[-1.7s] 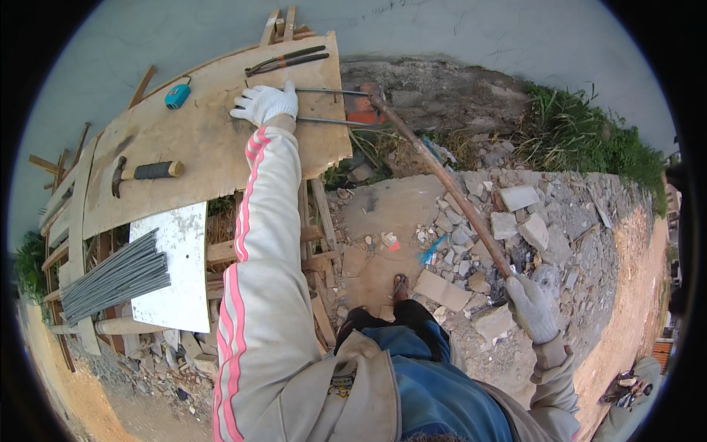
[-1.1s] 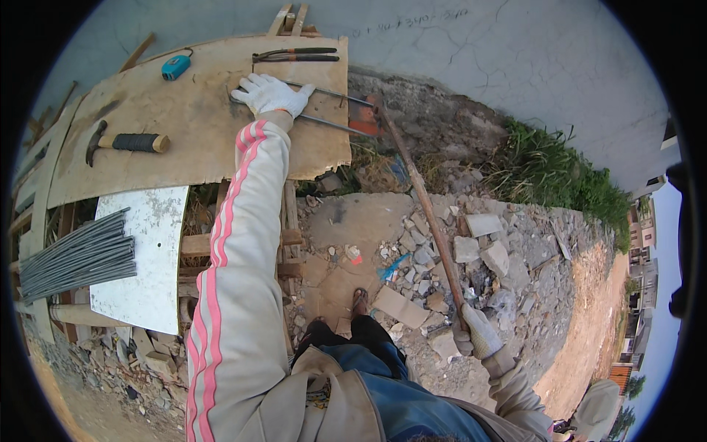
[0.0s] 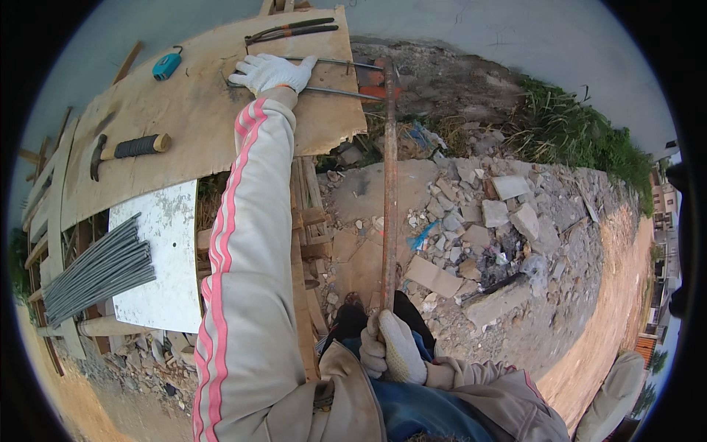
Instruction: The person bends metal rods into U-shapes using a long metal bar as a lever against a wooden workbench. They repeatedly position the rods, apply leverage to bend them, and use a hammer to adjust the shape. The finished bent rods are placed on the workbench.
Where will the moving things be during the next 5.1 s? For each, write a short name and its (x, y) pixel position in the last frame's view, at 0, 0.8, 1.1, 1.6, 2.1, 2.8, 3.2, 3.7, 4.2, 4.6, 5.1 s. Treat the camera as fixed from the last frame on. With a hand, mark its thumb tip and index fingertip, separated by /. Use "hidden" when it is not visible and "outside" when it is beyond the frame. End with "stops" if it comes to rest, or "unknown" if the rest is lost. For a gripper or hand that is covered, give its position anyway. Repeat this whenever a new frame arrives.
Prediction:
long rusty metal bending bar: (390, 188) (494, 116) (484, 153) (399, 71) (388, 71) (386, 64) (396, 45) (398, 67) (391, 71) (388, 79) (407, 80)
bent steel rod loop: (318, 77) (302, 86) (299, 90) (306, 95) (298, 105) (298, 71) (331, 65) (367, 147) (357, 149) (354, 153) (340, 123)
left hand: (310, 60)/(255, 54) (253, 66)/(229, 70) (242, 79)/(219, 86) (241, 95)/(214, 87) (237, 99)/(210, 109) (209, 57)/(197, 63) (234, 71)/(215, 66) (339, 258)/(329, 246) (327, 256)/(338, 247) (326, 254)/(339, 245) (253, 204)/(244, 212)
right hand: (383, 312)/(371, 330) (502, 265)/(505, 271) (477, 184)/(481, 188) (383, 69)/(394, 80) (379, 76)/(388, 81) (383, 75)/(385, 76) (396, 59)/(393, 59) (396, 75)/(393, 76) (387, 77)/(389, 84) (377, 87)/(392, 91) (404, 90)/(403, 94)

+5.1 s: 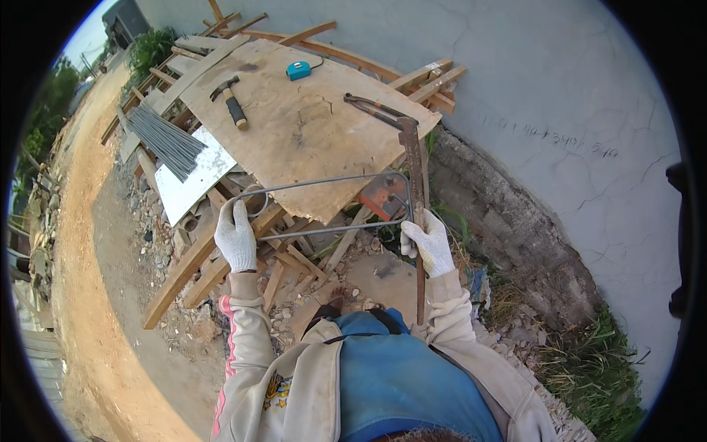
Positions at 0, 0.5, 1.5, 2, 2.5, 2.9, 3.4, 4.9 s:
long rusty metal bending bar: (419, 215) (418, 230) (382, 232) (390, 233) (407, 280) (402, 276) (412, 280) (421, 294)
bent steel rod loop: (326, 206) (362, 165) (343, 168) (344, 164) (348, 166) (348, 165) (350, 163) (362, 159)
left hand: (238, 203)/(238, 201) (325, 114)/(322, 112) (333, 148)/(334, 136) (370, 232)/(372, 211) (382, 229)/(371, 223) (382, 223)/(367, 220) (384, 226)/(373, 218) (395, 227)/(390, 218)
right hand: (405, 221)/(407, 224) (401, 230)/(401, 237) (369, 228)/(371, 237) (379, 237)/(383, 243) (397, 285)/(396, 289) (397, 288)/(405, 285) (406, 281)/(418, 284) (408, 376)/(420, 385)

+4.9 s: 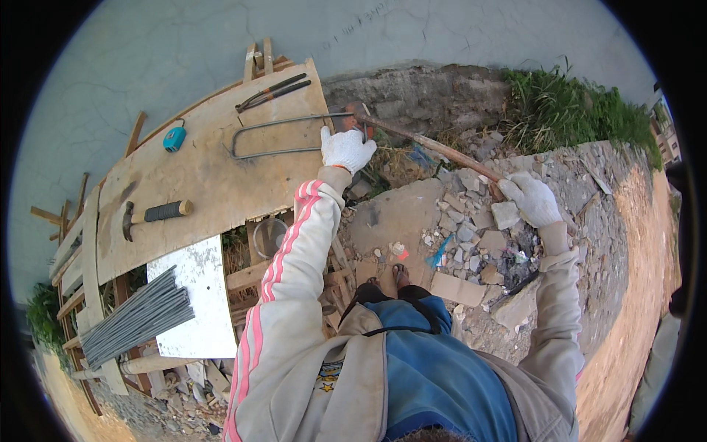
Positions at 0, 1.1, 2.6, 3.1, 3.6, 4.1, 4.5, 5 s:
long rusty metal bending bar: (440, 148) (441, 154) (396, 100) (345, 97) (343, 105) (346, 98) (364, 90) (404, 108)
bent steel rod loop: (296, 135) (293, 135) (319, 159) (353, 179) (348, 188) stops
left hand: (372, 142)/(358, 147) (372, 141)/(359, 145) (256, 194)/(249, 201) (344, 246)/(341, 254) (332, 251)/(329, 257) (331, 263)/(342, 260) (335, 263)/(353, 260) (327, 265)/(339, 263)
right hand: (502, 185)/(510, 187) (498, 199)/(511, 200) (381, 121)/(383, 126) (360, 117)/(369, 121) (359, 124)/(368, 125) (362, 122)/(370, 121) (387, 113)/(397, 114) (444, 117)/(456, 111)

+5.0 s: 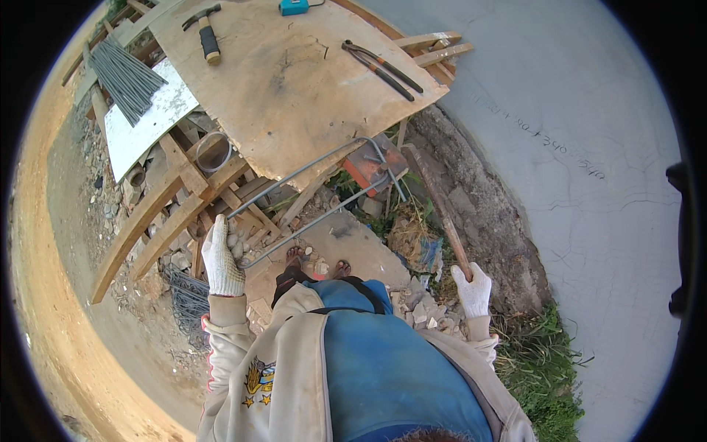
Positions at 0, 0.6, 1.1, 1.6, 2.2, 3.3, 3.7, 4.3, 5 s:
long rusty metal bending bar: (445, 219) (454, 201) (466, 192) (467, 189) (463, 192) (482, 218) (473, 232) (481, 224) (491, 227)
bent steel rod loop: (315, 199) (303, 189) (299, 186) (296, 185) (296, 184) (302, 187) (302, 192) (304, 188) (309, 184)
left hand: (219, 216)/(230, 225) (214, 210)/(222, 214) (213, 210)/(218, 210) (213, 209)/(217, 209) (214, 208)/(219, 209) (222, 204)/(228, 207) stops
right hand: (454, 267)/(468, 279) (486, 232)/(499, 235) (490, 208)/(506, 209) (489, 202)/(503, 203) (484, 208)/(499, 208) (500, 244)/(515, 248) (488, 258)/(505, 265) (496, 246)/(511, 249) (545, 277)/(551, 282)

